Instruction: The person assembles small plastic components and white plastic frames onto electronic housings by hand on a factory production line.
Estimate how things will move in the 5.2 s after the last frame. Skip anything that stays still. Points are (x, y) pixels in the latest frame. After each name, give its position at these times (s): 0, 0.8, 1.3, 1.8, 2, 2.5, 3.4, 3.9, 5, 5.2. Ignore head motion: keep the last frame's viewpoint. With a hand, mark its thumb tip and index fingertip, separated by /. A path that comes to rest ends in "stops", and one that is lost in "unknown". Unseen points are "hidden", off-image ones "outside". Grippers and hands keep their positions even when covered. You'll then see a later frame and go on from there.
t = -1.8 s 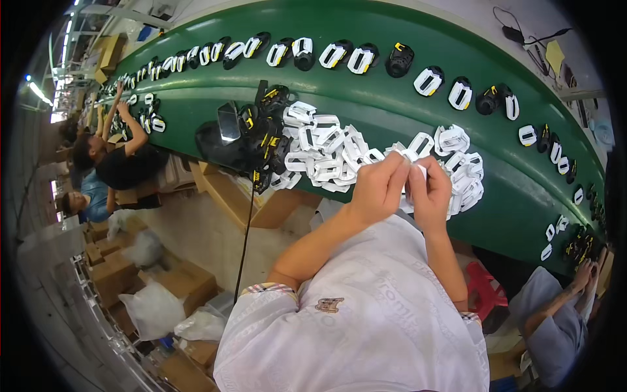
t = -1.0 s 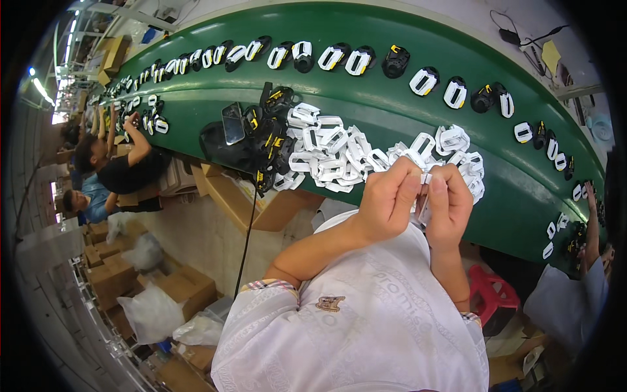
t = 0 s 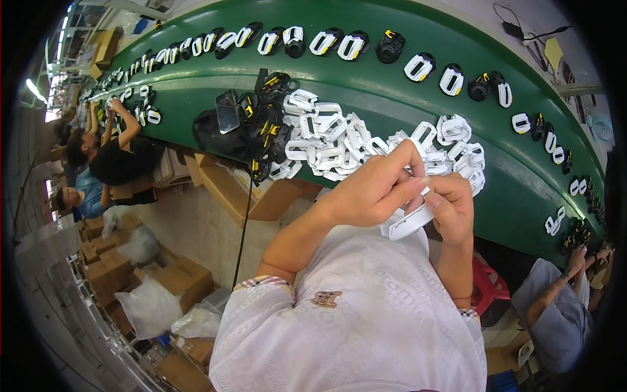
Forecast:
white plastic frame: (408, 217) (410, 205) (413, 174) (413, 138) (415, 120) (424, 93) (456, 112) (471, 147) (474, 191) (480, 200)
black and yellow housing: (390, 46) (390, 46) (390, 46) (390, 46) (390, 46) (390, 46) (449, 117) (466, 151) (485, 183) (490, 191)
left hand: (419, 184)/(415, 179) (421, 185)/(419, 180) (417, 161)/(417, 159) (424, 145)/(421, 145) (418, 132)/(415, 130) (416, 92)/(413, 92) (428, 101)/(436, 112) (460, 159)/(455, 141) (464, 144)/(462, 149) (469, 150)/(463, 130)
right hand: (432, 199)/(414, 204) (434, 192)/(419, 201) (427, 177)/(424, 173) (432, 161)/(428, 161) (427, 143)/(424, 144) (427, 131)/(429, 124) (464, 120)/(468, 103) (474, 153)/(474, 138) (479, 189)/(485, 158) (467, 182)/(466, 162)

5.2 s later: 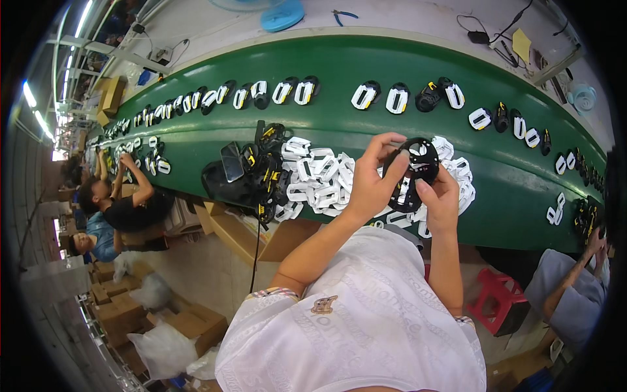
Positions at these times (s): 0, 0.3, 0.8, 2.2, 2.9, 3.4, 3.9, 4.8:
white plastic frame: (409, 184) (414, 187) (426, 184) hidden (339, 84) (334, 89) stops
black and yellow housing: (411, 174) (413, 179) (419, 180) (440, 146) (340, 91) (335, 94) stops
white plastic frame: hidden hidden hidden hidden hidden hidden (442, 164) (415, 182)
left hand: (410, 155)/(406, 142) (405, 158)/(399, 143) (410, 164)/(404, 151) (394, 136)/(392, 136) (334, 111)/(336, 97) (362, 162)/(362, 151) (397, 175)/(399, 171) (417, 170)/(416, 180)
right hand: (420, 182)/(419, 168) (420, 184)/(417, 170) (416, 183)/(417, 172) (402, 160)/(410, 161) (421, 184)/(422, 180) (439, 157)/(441, 142) (446, 162)/(449, 159) (420, 174)/(414, 183)

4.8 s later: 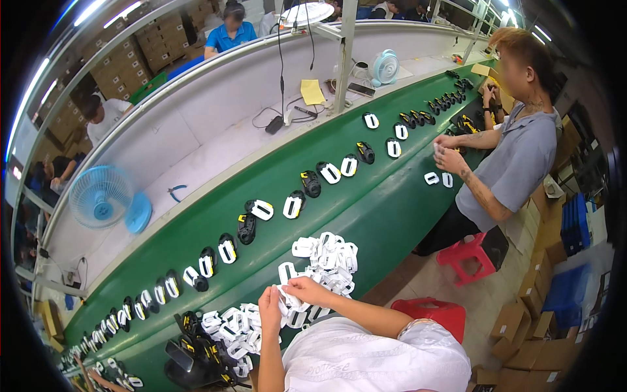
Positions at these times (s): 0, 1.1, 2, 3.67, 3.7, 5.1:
white plastic frame: (287, 295) (292, 291) (298, 314) (303, 319) (301, 319) (277, 276)
black and yellow housing: (247, 228) (247, 228) (247, 228) (247, 228) (247, 228) (237, 236)
left hand: (280, 287)/(286, 294) (281, 285)/(288, 292) (280, 296)/(280, 295) (291, 301)/(289, 290) (288, 304)/(285, 290) (249, 246)/(231, 235)
right hand: (286, 287)/(289, 294) (297, 277)/(302, 290) (291, 296)/(295, 303) (305, 303)/(304, 304) (302, 304)/(302, 304) (278, 261)/(277, 265)

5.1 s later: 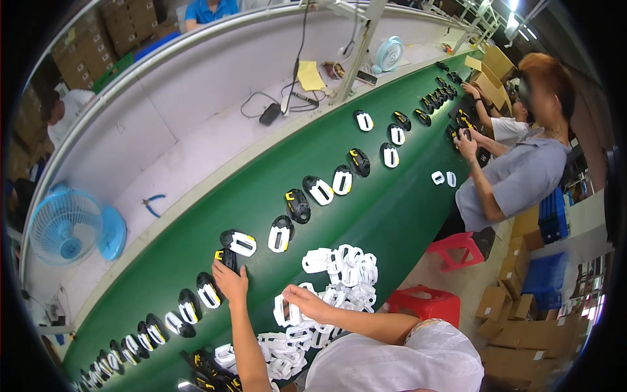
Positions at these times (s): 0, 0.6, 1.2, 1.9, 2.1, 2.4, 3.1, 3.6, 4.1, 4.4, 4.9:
white plastic frame: (287, 310) (302, 315) (339, 315) (330, 324) (327, 323) (342, 326) (340, 341) (342, 334) (346, 333) (351, 334) (355, 336)
black and yellow housing: (226, 261) (242, 287) (343, 323) (342, 327) (330, 329) (338, 344) (337, 357) (339, 352) (345, 354) (351, 355) (356, 358)
left hand: (241, 268)/(218, 259) (249, 288)/(241, 280) (325, 318)/(320, 304) (331, 327)/(323, 309) (327, 334)/(320, 322) (337, 330)/(329, 323) (312, 347)/(323, 332) (311, 345)/(325, 332) (346, 337)/(338, 332) (350, 337)/(343, 334) (353, 340)/(345, 333)
right hand: (285, 293)/(283, 297) (305, 312)/(294, 305) (350, 312)/(336, 303) (346, 326)/(331, 312) (342, 327)/(330, 302) (349, 327)/(336, 305) (351, 337)/(354, 329) (354, 327)/(356, 320) (354, 329)/(348, 320) (359, 330)/(350, 323) (367, 344)/(357, 330)

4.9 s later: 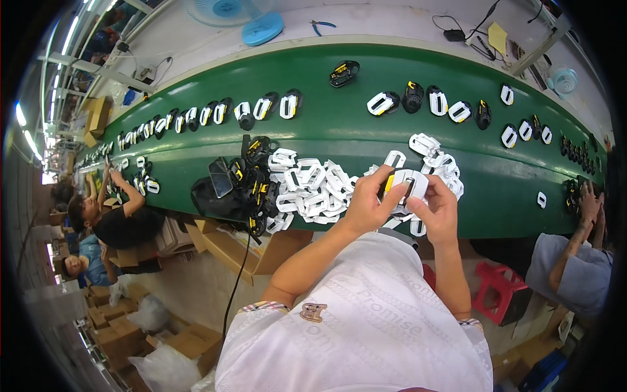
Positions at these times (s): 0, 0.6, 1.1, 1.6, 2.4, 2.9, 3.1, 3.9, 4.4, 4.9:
white plastic frame: (408, 188) (413, 191) (421, 202) (435, 210) (447, 206) (445, 201) (443, 203) (335, 110) (327, 110) (330, 108)
black and yellow housing: (401, 188) (418, 181) (424, 194) (440, 201) (450, 201) (447, 194) (446, 197) (334, 114) stops
white plastic frame: hidden hidden hidden hidden hidden hidden hidden hidden (436, 150) (439, 188)
left hand: (404, 189)/(400, 183) (410, 179)/(410, 167) (410, 172)/(407, 185) (415, 178)/(411, 167) (421, 189)/(418, 178) (425, 179)/(423, 169) (425, 186)/(418, 174) (334, 132)/(329, 117) (330, 139)/(328, 128) (442, 170)/(439, 176)
right hand: (412, 202)/(415, 182) (423, 199)/(426, 180) (432, 193)/(424, 184) (443, 207)/(433, 192) (436, 208)/(434, 188) (437, 205)/(433, 187) (435, 206)/(429, 190) (426, 179)/(426, 173) (441, 153)/(434, 140) (442, 176)/(438, 183)

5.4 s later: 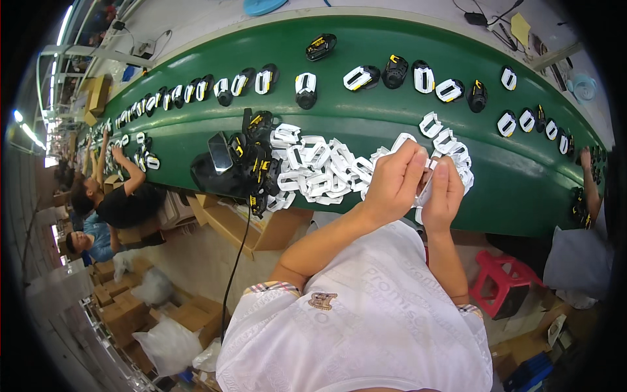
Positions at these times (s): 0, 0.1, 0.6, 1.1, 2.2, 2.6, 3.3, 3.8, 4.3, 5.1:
white plastic frame: (426, 186) (426, 188) (426, 205) (428, 209) (432, 197) (433, 183) (437, 177) (447, 195) (442, 195) (442, 205)
black and yellow housing: (395, 72) (395, 72) (395, 72) (395, 72) (386, 65) (388, 82) (432, 181) (448, 196) (450, 192) (454, 203)
left hand: (424, 156)/(423, 168) (424, 156)/(423, 167) (429, 171)/(426, 164) (438, 174)/(432, 170) (394, 73)/(373, 63) (399, 86)/(384, 78) (436, 182)/(430, 171) (441, 186)/(443, 173) (447, 169)/(450, 172) (437, 177)/(435, 158)
right hand: (441, 165)/(430, 180) (447, 165)/(433, 181) (439, 182)/(432, 189) (444, 192)/(434, 196) (442, 196)/(440, 191) (443, 186)/(442, 179) (447, 182)/(445, 163) (454, 201)/(458, 190) (455, 209)/(455, 187) (447, 198)/(451, 182)

